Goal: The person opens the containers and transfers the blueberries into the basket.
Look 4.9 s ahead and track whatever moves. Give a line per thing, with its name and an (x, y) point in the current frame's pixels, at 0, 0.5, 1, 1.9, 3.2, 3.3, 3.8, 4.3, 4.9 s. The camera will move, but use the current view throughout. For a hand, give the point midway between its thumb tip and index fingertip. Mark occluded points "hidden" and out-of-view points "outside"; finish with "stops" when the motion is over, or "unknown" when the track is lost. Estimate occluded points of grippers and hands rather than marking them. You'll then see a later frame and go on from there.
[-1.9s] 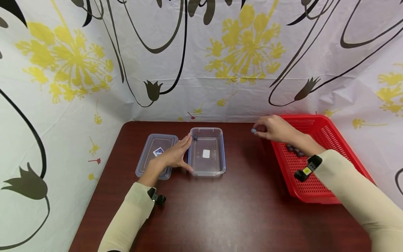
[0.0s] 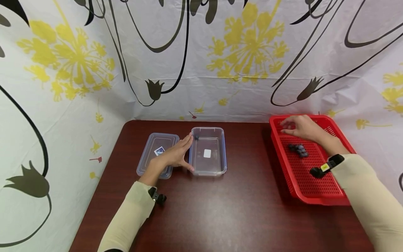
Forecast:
blueberry: (196, 137) (196, 137) (196, 137) (196, 137) (200, 139) (201, 138) (215, 135) (241, 130) (280, 134)
right hand: (285, 130) (237, 130) (210, 134) (202, 139) (204, 139) (205, 139) (220, 135) (245, 132) (284, 135)

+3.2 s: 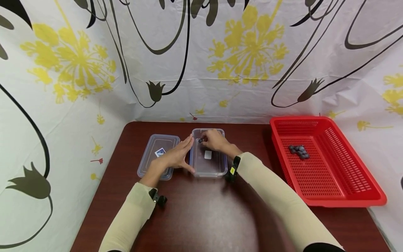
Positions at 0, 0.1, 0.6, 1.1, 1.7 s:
blueberry: (201, 141) (202, 139) (216, 136) (242, 131) (281, 135)
right hand: (205, 141) (206, 140) (221, 136) (246, 133) (285, 137)

